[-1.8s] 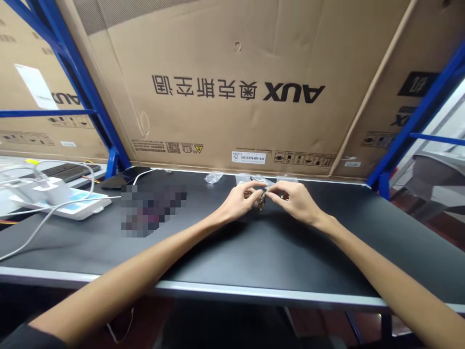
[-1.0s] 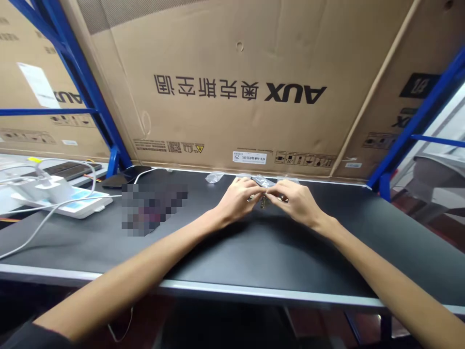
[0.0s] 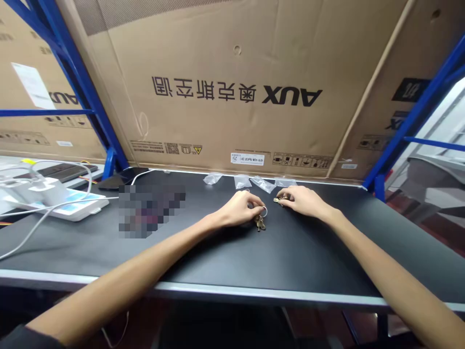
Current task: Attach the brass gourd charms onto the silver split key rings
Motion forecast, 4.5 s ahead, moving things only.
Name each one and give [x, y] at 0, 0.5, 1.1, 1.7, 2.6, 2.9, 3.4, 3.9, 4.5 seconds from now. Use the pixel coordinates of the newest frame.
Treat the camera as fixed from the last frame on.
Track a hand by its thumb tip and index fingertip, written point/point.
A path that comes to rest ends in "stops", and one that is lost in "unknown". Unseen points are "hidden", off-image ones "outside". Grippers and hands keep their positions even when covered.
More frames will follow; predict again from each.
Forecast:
silver split key ring: hidden hidden [245, 208] [245, 208] [245, 198] [245, 195] [256, 193] stops
silver split key ring: [263, 210] [247, 193] stops
brass gourd charm bunch: hidden [238, 209] [238, 209] [238, 209] [240, 205] [240, 203] [248, 203] [253, 198] hidden
brass gourd charm bunch: [280, 199] [273, 205] stops
brass gourd charm bunch: [260, 223] [250, 198] stops
left hand: [263, 209]/[266, 213] [243, 199]/[246, 201] [228, 188]/[225, 197] [230, 193]/[225, 201] [239, 210]/[240, 211] [245, 197]/[244, 200] [258, 188]/[255, 194] [262, 190]/[259, 196] [263, 188]/[262, 195]
right hand: [279, 200]/[278, 198] [270, 208]/[270, 208] [287, 190]/[292, 201] [285, 193]/[290, 204] [285, 194]/[291, 203] [281, 187]/[282, 196] [256, 197]/[251, 199] [260, 193]/[255, 197] [259, 194]/[255, 199]

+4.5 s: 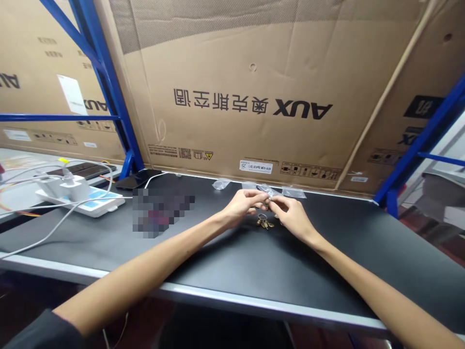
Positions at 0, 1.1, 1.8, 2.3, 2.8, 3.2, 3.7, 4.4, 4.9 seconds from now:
silver split key ring: [267, 201] [267, 202] [266, 202] [268, 200] hidden hidden hidden [245, 217] [245, 217]
silver split key ring: [262, 217] [262, 217] [262, 217] [262, 217] [262, 217] [262, 221] [260, 221] [266, 200] [270, 200]
brass gourd charm bunch: [265, 224] [265, 224] [265, 224] [265, 224] [265, 224] [265, 224] [263, 227] [265, 205] hidden
left hand: [272, 196]/[270, 203] [262, 205]/[263, 208] [267, 197]/[267, 200] [258, 198]/[268, 201] [247, 209]/[249, 213] [259, 216]/[256, 221] [256, 220]/[252, 222] [268, 192]/[263, 206] [271, 197]/[270, 206]
right hand: [268, 202]/[263, 207] [271, 202]/[274, 214] [266, 205]/[269, 217] [271, 205]/[275, 213] [294, 209]/[298, 215] [285, 205]/[286, 209] [267, 217]/[264, 220] [270, 204]/[265, 210] [271, 203]/[267, 212]

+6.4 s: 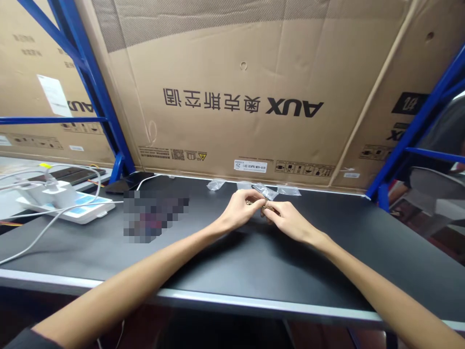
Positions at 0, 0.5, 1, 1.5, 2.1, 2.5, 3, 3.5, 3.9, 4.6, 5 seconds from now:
silver split key ring: [264, 205] [259, 205] [251, 211] [249, 216] stops
silver split key ring: hidden hidden hidden hidden [279, 219] [278, 211] [268, 197] [264, 197] [266, 197] [266, 199] [264, 201]
brass gourd charm bunch: [264, 211] [263, 216] [262, 221] [261, 226] stops
brass gourd charm bunch: hidden hidden hidden hidden [275, 215] [277, 218] [267, 209] [262, 205] hidden hidden hidden
left hand: [266, 200]/[266, 205] [259, 199]/[264, 202] [248, 207]/[255, 210] [248, 211]/[252, 216] [249, 210]/[252, 215] [252, 202]/[257, 205] [268, 199]/[267, 206] [266, 196]/[267, 204] [268, 198]/[269, 206] [268, 200]/[267, 208] [263, 202]/[263, 204]
right hand: [263, 209]/[266, 221] [260, 208]/[265, 223] [260, 223]/[265, 227] [268, 208]/[268, 209] [283, 217]/[285, 217] [283, 211]/[282, 213] [273, 195]/[269, 193] [264, 201]/[258, 201] [268, 201]/[263, 204] [269, 202]/[262, 204] [264, 204]/[267, 219]

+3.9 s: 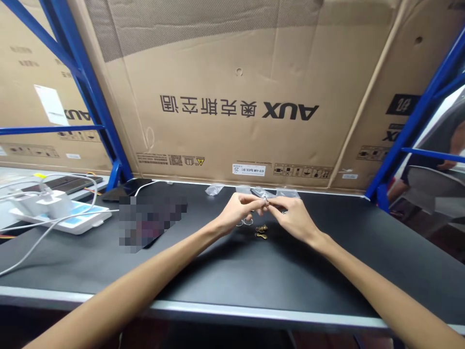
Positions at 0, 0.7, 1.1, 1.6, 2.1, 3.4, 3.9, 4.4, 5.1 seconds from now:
silver split key ring: [265, 202] [265, 204] [263, 206] [264, 205] [263, 209] [257, 220] stops
silver split key ring: hidden hidden hidden hidden hidden hidden [249, 198] [262, 200] [262, 197]
brass gourd charm bunch: hidden hidden hidden [269, 212] [268, 222] [277, 236] stops
brass gourd charm bunch: [252, 208] [252, 208] [252, 208] [252, 208] [252, 208] [252, 208] [252, 202] [262, 207] [260, 209]
right hand: [267, 205]/[262, 209] [268, 207]/[261, 209] [263, 209]/[267, 224] [267, 207]/[269, 218] [260, 214]/[269, 226] [269, 218]/[273, 224] [269, 208]/[264, 207] [267, 204]/[266, 207] [266, 204]/[261, 201]

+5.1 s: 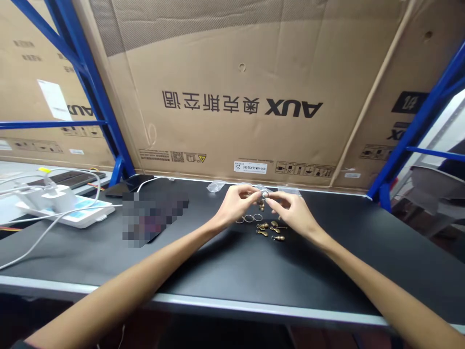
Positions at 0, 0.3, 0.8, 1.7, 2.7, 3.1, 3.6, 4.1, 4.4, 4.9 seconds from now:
silver split key ring: [264, 195] [265, 200] [266, 200] [265, 204] [265, 205] [267, 204] [267, 204] [248, 206] [251, 212] [251, 212]
brass gourd charm bunch: [262, 206] hidden hidden hidden hidden hidden hidden hidden hidden [286, 214]
left hand: [264, 194]/[264, 200] [267, 196]/[266, 204] [267, 198]/[266, 203] [264, 205]/[266, 208] [263, 200]/[266, 202] [253, 201]/[269, 205] [253, 203]/[273, 201] [245, 202]/[251, 206] [248, 206]/[254, 209] [246, 201]/[252, 204]
right hand: [267, 201]/[262, 198] [263, 205]/[259, 207] [269, 204]/[264, 209] [265, 207]/[267, 220] [263, 208]/[266, 220] [264, 203]/[275, 218] [265, 203]/[273, 216] [271, 209]/[270, 215] [268, 213]/[266, 215] [286, 212]/[290, 211]

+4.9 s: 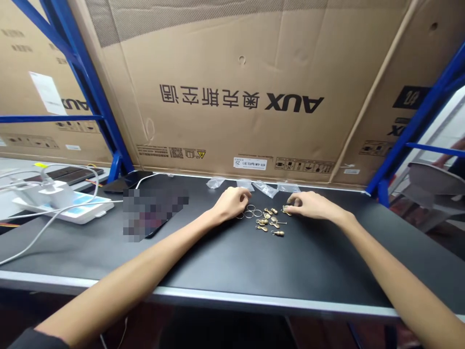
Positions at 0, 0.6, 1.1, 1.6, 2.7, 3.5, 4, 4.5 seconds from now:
left hand: [246, 197]/[252, 200] [250, 202]/[252, 202] [233, 192]/[229, 201] [234, 196]/[229, 204] [234, 197]/[229, 204] [235, 197]/[229, 205] [235, 198]/[230, 205] [233, 212]/[233, 216]
right hand: [286, 208]/[289, 207] [286, 211]/[288, 213] [288, 197]/[293, 207] stops

